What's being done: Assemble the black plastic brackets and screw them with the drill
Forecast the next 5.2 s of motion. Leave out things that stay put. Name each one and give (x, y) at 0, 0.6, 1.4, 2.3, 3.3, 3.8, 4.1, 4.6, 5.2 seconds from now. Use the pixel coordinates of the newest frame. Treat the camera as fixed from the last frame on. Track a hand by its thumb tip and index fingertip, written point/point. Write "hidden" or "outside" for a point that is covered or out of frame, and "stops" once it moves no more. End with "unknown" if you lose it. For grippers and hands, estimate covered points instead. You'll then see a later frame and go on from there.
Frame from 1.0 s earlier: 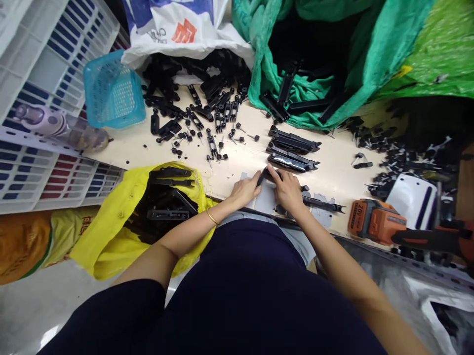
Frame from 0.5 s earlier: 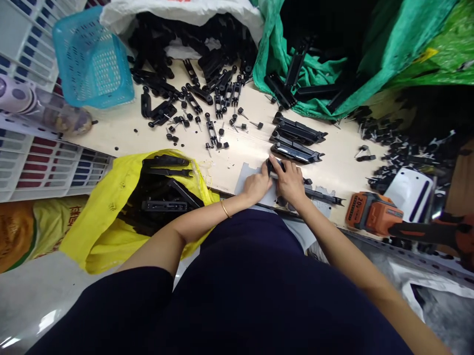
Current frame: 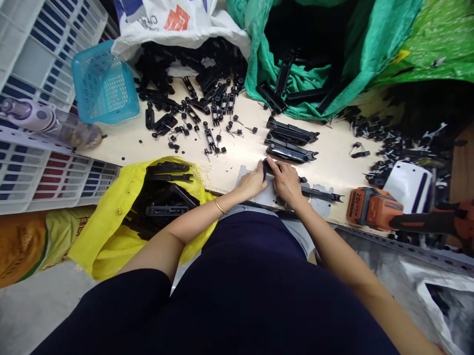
black folding bracket assembly: (268, 169) (296, 180) (314, 186) (304, 184) (305, 195) (315, 182) (317, 193) (287, 161) (289, 154)
long black bracket body: (305, 96) (305, 96) (305, 96) (305, 96) (305, 96) (305, 96) (305, 96) (305, 96) (319, 122)
left hand: (265, 182)/(259, 159) (282, 172)/(286, 166) (316, 200)/(304, 197) (310, 171)/(306, 178) (293, 206)/(296, 191) (322, 196)/(311, 191) (323, 213)/(326, 190) (298, 178)/(312, 148) (309, 152)/(315, 122)
right hand: (276, 175)/(268, 157) (287, 200)/(281, 197) (346, 161)/(322, 176) (329, 158)/(312, 173) (324, 207)/(331, 204) (337, 195)/(316, 209) (327, 190)/(299, 181) (320, 138)/(323, 125) (322, 121)/(323, 116)

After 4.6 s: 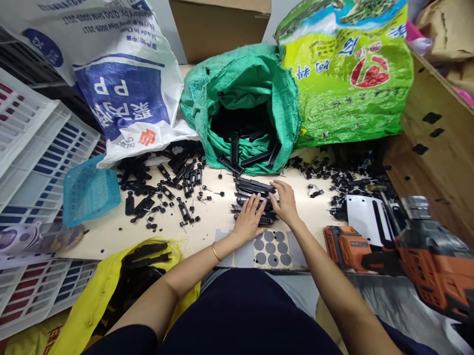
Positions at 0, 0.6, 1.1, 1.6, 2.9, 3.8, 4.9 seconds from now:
black folding bracket assembly: (252, 215) (251, 209) (250, 203) stops
long black bracket body: (256, 159) (259, 185) (272, 230) (273, 229) (261, 232) stops
short black hinge link: hidden hidden hidden (192, 187) (249, 232) stops
left hand: (267, 228)/(267, 201) (268, 202)/(264, 177) (196, 176)/(189, 169) (188, 201)/(190, 194) (254, 233)/(254, 227) (251, 232)/(251, 227) (253, 231)/(255, 224)
right hand: (269, 192)/(268, 181) (259, 187)/(261, 180) (269, 235)/(273, 228) (271, 234)/(274, 229) (259, 234)/(260, 222) (260, 239)/(258, 224) (258, 237)/(257, 221)

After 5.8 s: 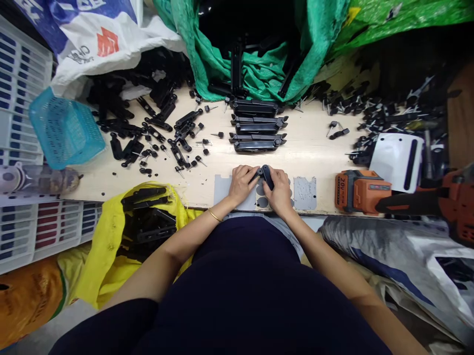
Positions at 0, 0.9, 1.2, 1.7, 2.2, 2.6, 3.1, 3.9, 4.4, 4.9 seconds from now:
long black bracket body: (267, 177) (267, 182) (275, 190) (276, 188) (261, 184) (253, 182) (261, 174) (268, 191) (274, 187) (259, 178)
short black hinge link: (256, 175) (256, 180) (259, 178) (261, 175) (244, 174) (234, 179) (252, 204) (267, 228) (263, 224) (237, 203)
black forked bracket arm: hidden hidden hidden (368, 106) (407, 99) (312, 180) (312, 162) (299, 157) (308, 154) (286, 172)
left hand: (257, 175)/(259, 167) (264, 173)/(267, 166) (265, 172)/(269, 164) (265, 171)/(269, 163) (248, 173)/(251, 165) (237, 182)/(235, 162) (266, 181)/(264, 174) (268, 199)/(270, 190) (270, 197)/(272, 186) (255, 184)/(264, 168)
right hand: (264, 182)/(264, 165) (268, 181)/(268, 164) (348, 98)/(350, 90) (381, 90)/(377, 92) (415, 76)/(402, 88) (305, 150)/(321, 154) (298, 178)/(304, 184) (281, 170)/(280, 176) (286, 167)/(287, 175) (284, 183)/(287, 190)

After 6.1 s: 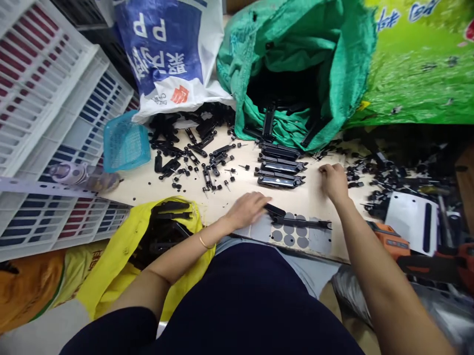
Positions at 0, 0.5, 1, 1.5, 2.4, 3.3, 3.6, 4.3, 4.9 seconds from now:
long black bracket body: (273, 210) (265, 207) (265, 207) (264, 207) (265, 208) (279, 227) (272, 235) (272, 230) (272, 234)
short black hinge link: hidden (246, 213) (246, 213) (246, 212) (245, 216) (272, 257) (268, 259) (272, 261) (277, 265)
black forked bracket arm: (305, 223) (305, 223) (306, 222) (307, 222) (309, 223) (323, 204) (318, 202) (318, 201) (320, 197)
black knob screw: (324, 171) (294, 212) (293, 211) (289, 214) hidden hidden hidden hidden hidden
black knob screw: hidden (226, 182) (245, 189) (244, 194) hidden hidden hidden hidden hidden
left hand: (263, 209)/(269, 197) (225, 187)/(229, 181) (247, 192)/(246, 186) (247, 195)/(244, 192) (249, 207)/(256, 200) (285, 240)/(281, 226) (291, 224)/(289, 230) (283, 208)/(292, 224) (288, 206)/(294, 216)
right hand: (324, 173)/(319, 169) (291, 214)/(295, 211) (292, 212)/(291, 210) (286, 214)/(283, 212) (283, 218)/(281, 210) (311, 202)/(300, 213) (301, 208)/(290, 216) (304, 201)/(291, 211) (304, 198)/(290, 210)

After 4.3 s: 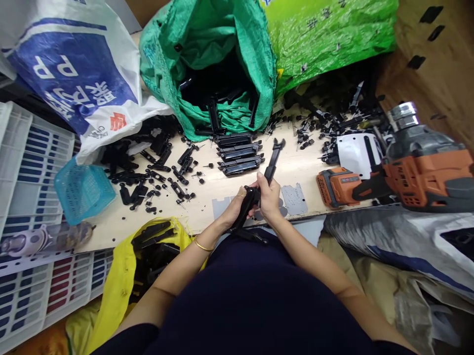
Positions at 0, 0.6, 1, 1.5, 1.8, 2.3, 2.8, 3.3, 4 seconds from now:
long black bracket body: (244, 209) (245, 213) (244, 213) (243, 213) (245, 211) (242, 207) (252, 194) (248, 183) (252, 205)
short black hinge link: (256, 237) (260, 238) (252, 242) (251, 240) (259, 237) (247, 235) (250, 217) hidden hidden
black forked bracket arm: (271, 167) (270, 162) (262, 167) (270, 165) (270, 159) (260, 154) (283, 150) (278, 166) (267, 198)
left hand: (242, 185)/(262, 196) (245, 182)/(261, 189) (246, 193)/(257, 201) (246, 192)/(258, 187) (246, 187)/(259, 184) (239, 193)/(257, 186) (253, 220)/(259, 183) (256, 191)/(253, 179) (259, 222)/(256, 189)
right hand: (258, 172)/(254, 185) (255, 169)/(251, 185) (250, 174)/(250, 192) (254, 173)/(249, 189) (253, 166)/(250, 184) (245, 165)/(247, 185) (266, 152)/(264, 169) (276, 166)/(292, 142) (258, 218)/(266, 227)

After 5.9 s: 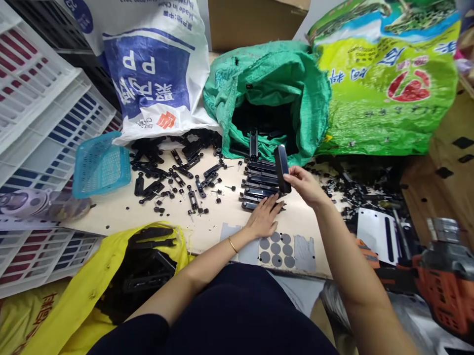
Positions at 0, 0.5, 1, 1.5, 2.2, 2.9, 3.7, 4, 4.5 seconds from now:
long black bracket body: (282, 169) (285, 235) (279, 236) (280, 235) (284, 246) stops
short black hinge link: (212, 171) (212, 171) (212, 171) (215, 179) (243, 218) (214, 216) (204, 189) (203, 198) (211, 201)
short black hinge link: hidden hidden hidden hidden hidden (216, 196) (216, 196) (216, 199) (224, 203)
thin metal screw: hidden hidden hidden hidden (248, 219) (239, 212) (240, 234) (245, 234) (247, 231)
left hand: (276, 222)/(282, 202) (205, 189)/(206, 183) (214, 203)/(211, 199) (214, 183)/(213, 188) (245, 229)/(241, 226) (217, 214)/(222, 215) (213, 197)/(206, 193) (211, 202)/(210, 198) (222, 208)/(220, 204)
right hand: (283, 174)/(288, 175) (288, 242)/(295, 242) (280, 242)/(288, 242) (279, 239)/(287, 240) (246, 219)/(250, 219) (237, 216)/(238, 212) (238, 235)/(241, 234) (244, 237)/(244, 239) (248, 231)/(247, 233)

